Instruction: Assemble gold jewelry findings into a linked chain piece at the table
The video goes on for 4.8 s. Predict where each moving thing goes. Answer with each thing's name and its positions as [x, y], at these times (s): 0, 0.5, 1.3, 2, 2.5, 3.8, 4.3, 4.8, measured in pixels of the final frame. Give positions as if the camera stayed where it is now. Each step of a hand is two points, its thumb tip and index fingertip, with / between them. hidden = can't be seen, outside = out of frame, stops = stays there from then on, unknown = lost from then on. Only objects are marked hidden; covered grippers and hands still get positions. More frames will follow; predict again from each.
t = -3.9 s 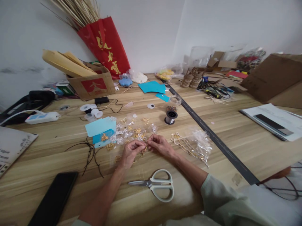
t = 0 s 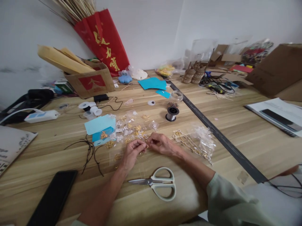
right hand: [149, 145]/[148, 145] [149, 144]/[149, 145] [147, 144]/[148, 145] [149, 146]/[145, 146] [147, 150]/[144, 150] [149, 143]/[147, 145] stops

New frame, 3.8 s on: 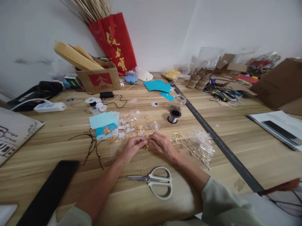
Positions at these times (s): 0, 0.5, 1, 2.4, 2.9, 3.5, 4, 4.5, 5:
right hand: [150, 141]/[148, 143] [150, 141]/[147, 143] [150, 141]/[148, 143] [149, 142]/[148, 144] [149, 142]/[148, 143] [150, 142]/[148, 136] [150, 142]/[151, 142] [150, 143]/[148, 144] [150, 142]/[148, 144]

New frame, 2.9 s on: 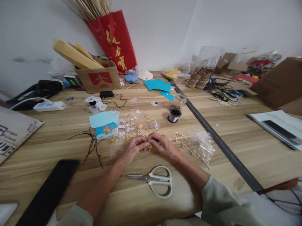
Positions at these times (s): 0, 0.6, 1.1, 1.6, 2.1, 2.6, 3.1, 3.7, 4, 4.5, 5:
left hand: [150, 144]/[149, 146] [148, 141]/[147, 144] [148, 142]/[146, 144] [149, 142]/[146, 144] [149, 142]/[146, 143] [148, 141]/[147, 142] [148, 141]/[147, 142] [147, 140]/[146, 142] [147, 140]/[146, 141] [147, 140]/[146, 141] [150, 143]/[146, 138]
right hand: [149, 141]/[148, 142] [150, 141]/[148, 136] [150, 141]/[151, 141] [150, 142]/[148, 143] [150, 142]/[148, 143] stops

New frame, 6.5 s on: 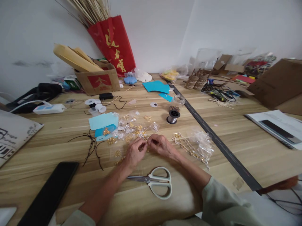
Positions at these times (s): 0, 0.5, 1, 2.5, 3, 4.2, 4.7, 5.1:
right hand: [151, 144]/[149, 146] [149, 143]/[147, 144] [148, 145]/[146, 145] [149, 144]/[151, 147] [149, 143]/[148, 145] [148, 142]/[146, 140] [148, 141]/[148, 143] [148, 141]/[149, 144]

